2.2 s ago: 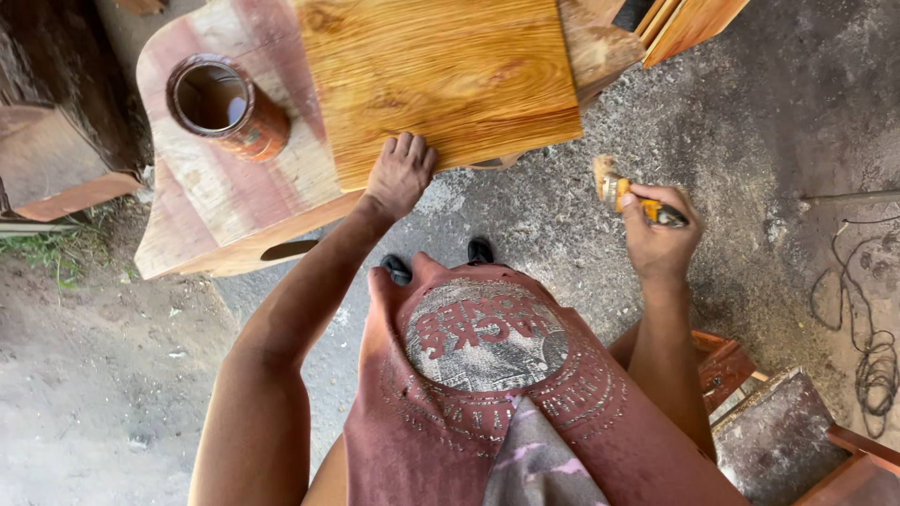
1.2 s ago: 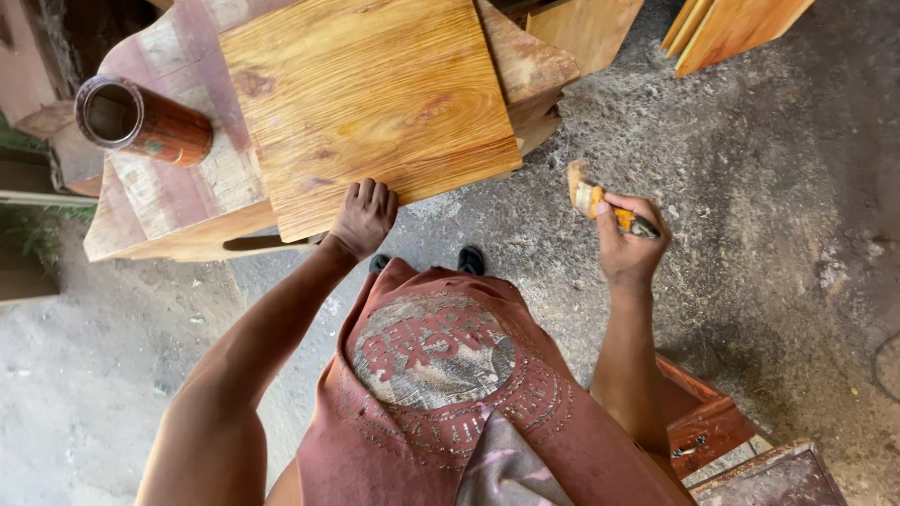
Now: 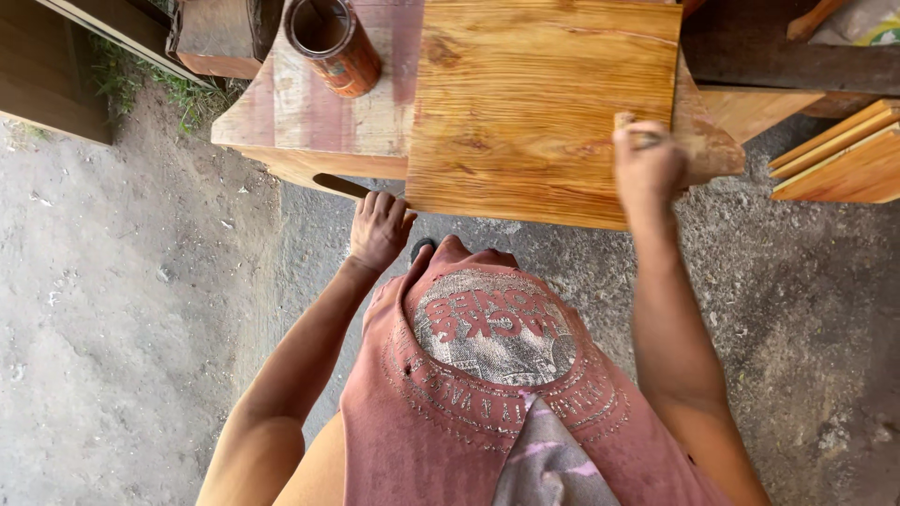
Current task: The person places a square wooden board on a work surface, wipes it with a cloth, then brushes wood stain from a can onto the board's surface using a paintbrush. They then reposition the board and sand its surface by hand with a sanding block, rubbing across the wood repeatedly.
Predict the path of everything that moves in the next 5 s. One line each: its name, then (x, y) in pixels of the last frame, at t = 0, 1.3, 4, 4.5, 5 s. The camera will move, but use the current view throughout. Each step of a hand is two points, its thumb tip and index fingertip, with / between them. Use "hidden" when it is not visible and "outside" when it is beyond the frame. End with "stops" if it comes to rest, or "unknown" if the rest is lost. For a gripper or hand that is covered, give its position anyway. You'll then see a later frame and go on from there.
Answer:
square wooden board: (541, 110) (539, 115) hidden hidden (549, 77)
yellow-handled paintbrush: (636, 136) (693, 302) (702, 276) (667, 317) (598, 256)
left hand: (416, 217)/(404, 208) (469, 225)/(478, 208) unknown
right hand: (619, 126)/(626, 127) (687, 298)/(699, 294) (702, 275)/(710, 269) (665, 310)/(677, 307) (591, 259)/(608, 249)

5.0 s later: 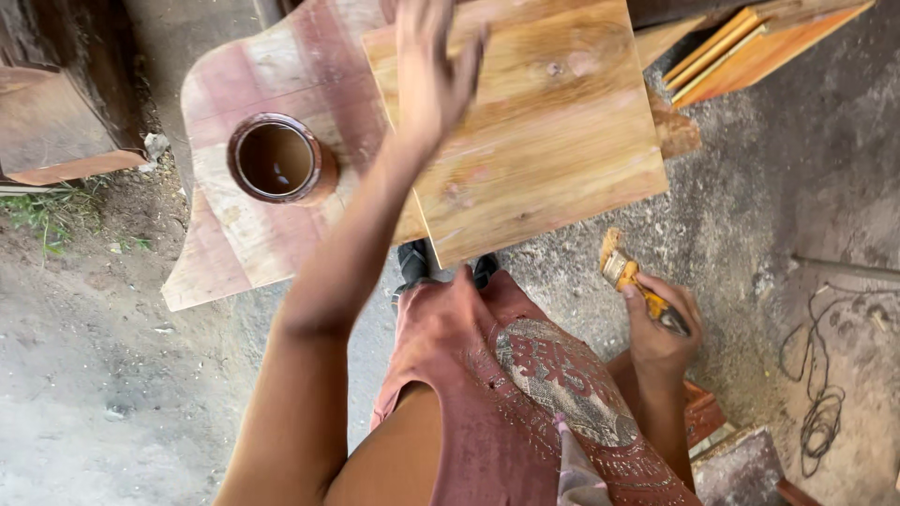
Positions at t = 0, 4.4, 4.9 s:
gray sanding block: hidden outside (549, 139)
right hand: (631, 289)/(646, 277) outside (597, 120)/(562, 118)

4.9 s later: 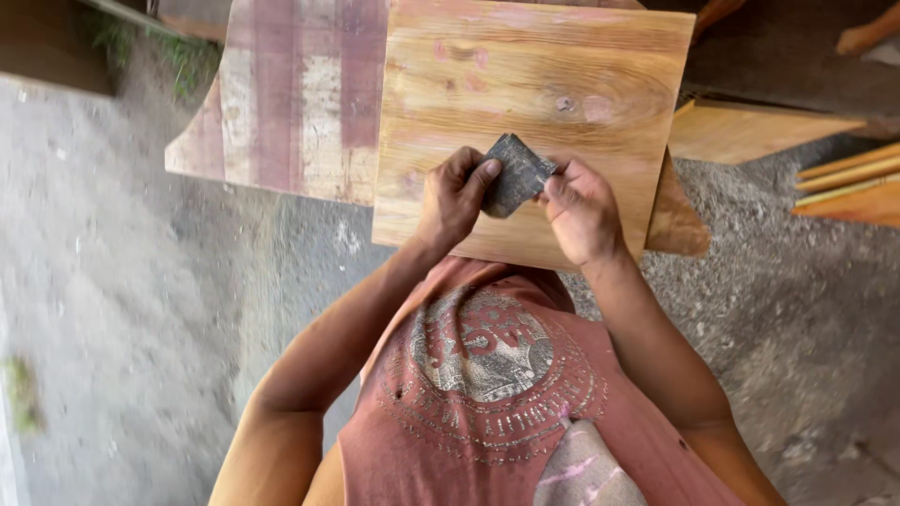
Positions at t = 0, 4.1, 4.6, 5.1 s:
gray sanding block: (515, 174) (453, 263) (445, 254) (490, 236)
right hand: (556, 176)/(535, 159) (439, 273)/(421, 247) (441, 260)/(441, 237) (498, 246)/(498, 225)

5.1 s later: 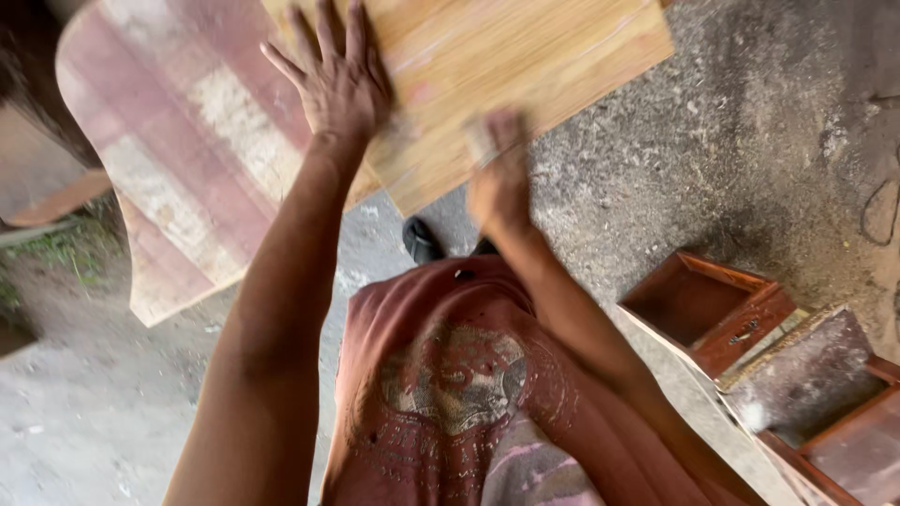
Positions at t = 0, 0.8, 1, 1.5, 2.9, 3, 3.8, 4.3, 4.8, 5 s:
square wooden board: (471, 63) (471, 63) (471, 63) (471, 63) (471, 63) (471, 63) (471, 63) (471, 63) outside (478, 32)
gray sanding block: (492, 136) (570, 108) (594, 74) (560, 75) (600, 98) (655, 68) (640, 64) (599, 6) (592, 4) (590, 126)
left hand: (373, 48)/outside (403, 45)/outside (404, 45)/outside (405, 41)/outside (409, 41)/outside (409, 42)/outside (408, 36)/outside (362, 165)/(326, 159) (460, 136)/(461, 132) (387, 146)/(384, 148)
right hand: (506, 140)/(493, 117) (561, 101)/(554, 84) (578, 93)/(589, 59) (561, 79)/(568, 42) (582, 115)/(585, 92) (605, 95)/(611, 67) (601, 71)/(594, 42) (608, 19)/outside (594, 24)/outside (595, 142)/(577, 119)

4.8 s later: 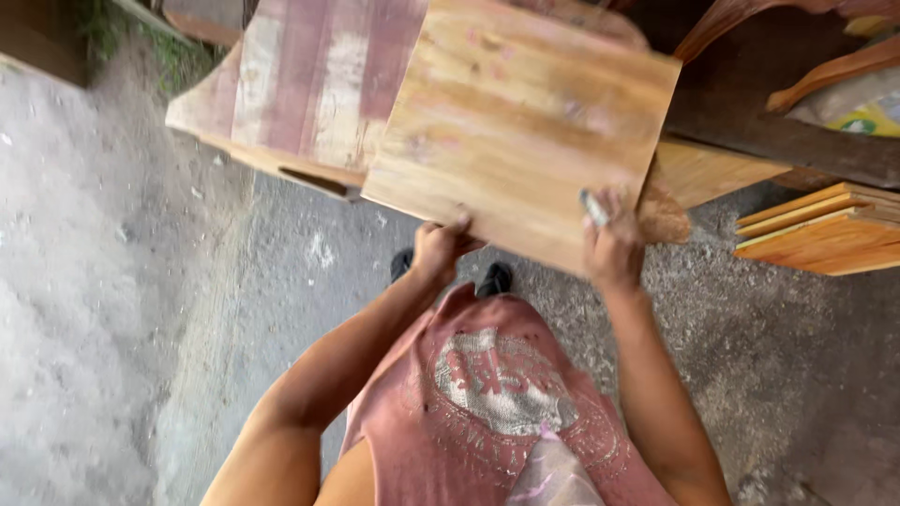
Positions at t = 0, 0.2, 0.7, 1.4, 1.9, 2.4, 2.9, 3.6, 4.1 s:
square wooden board: (523, 134) (507, 153) (474, 115) stops
gray sanding block: (600, 208) (540, 273) (464, 215) (423, 36) (429, 74) (436, 125) (378, 61) (441, 97) (436, 23)
left hand: (464, 211)/(470, 212) (415, 172)/(414, 174) (390, 97)/(366, 60) (381, 101)/(371, 75) (380, 105)/(371, 77) (381, 104)/(364, 79) (373, 114)/(364, 108) (395, 96)/(374, 68) (391, 93)/(369, 64)
right hand: (593, 220)/(597, 195) (535, 285)/(536, 261) (453, 223)/(451, 196) (416, 62)/(418, 34) (421, 89)/(419, 64) (424, 125)/(418, 96) (375, 86)/(373, 72) (430, 96)/(431, 76) (440, 65)/(436, 50)

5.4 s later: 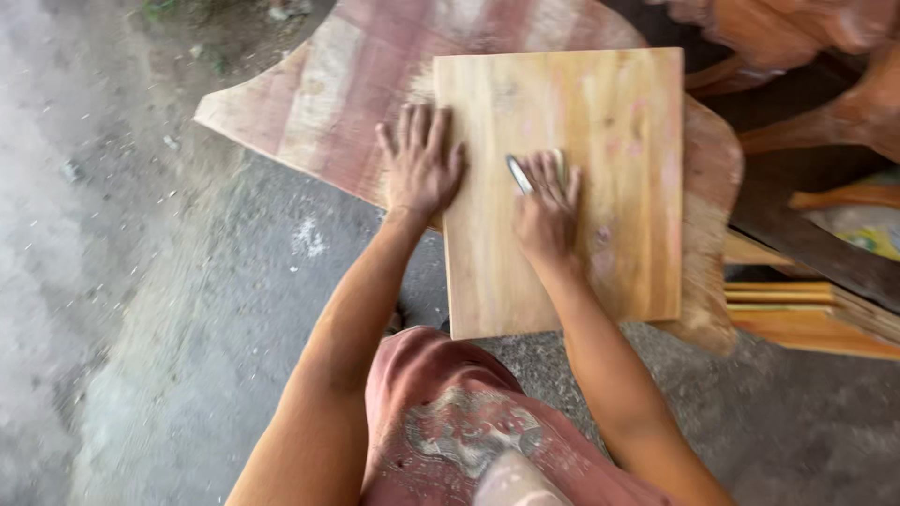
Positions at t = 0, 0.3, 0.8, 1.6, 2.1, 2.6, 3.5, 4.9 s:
gray sanding block: (530, 173) (528, 166) (538, 168) (536, 92) (502, 94) (502, 179) (512, 344) (502, 239)
left hand: (459, 148)/(441, 108) (458, 145)/(438, 105) (456, 151)/(438, 111) (456, 149)/(437, 110) (449, 146)/(436, 109) (448, 149)/(431, 111) (449, 162)/(434, 122) (498, 239)/(523, 200)
right hand: (517, 173)/(517, 139) (517, 166)/(518, 128) (527, 166)/(524, 132) (524, 108)/(529, 82) (494, 122)/(496, 94) (493, 158)/(487, 129) (501, 353)/(509, 328) (487, 233)/(494, 227)

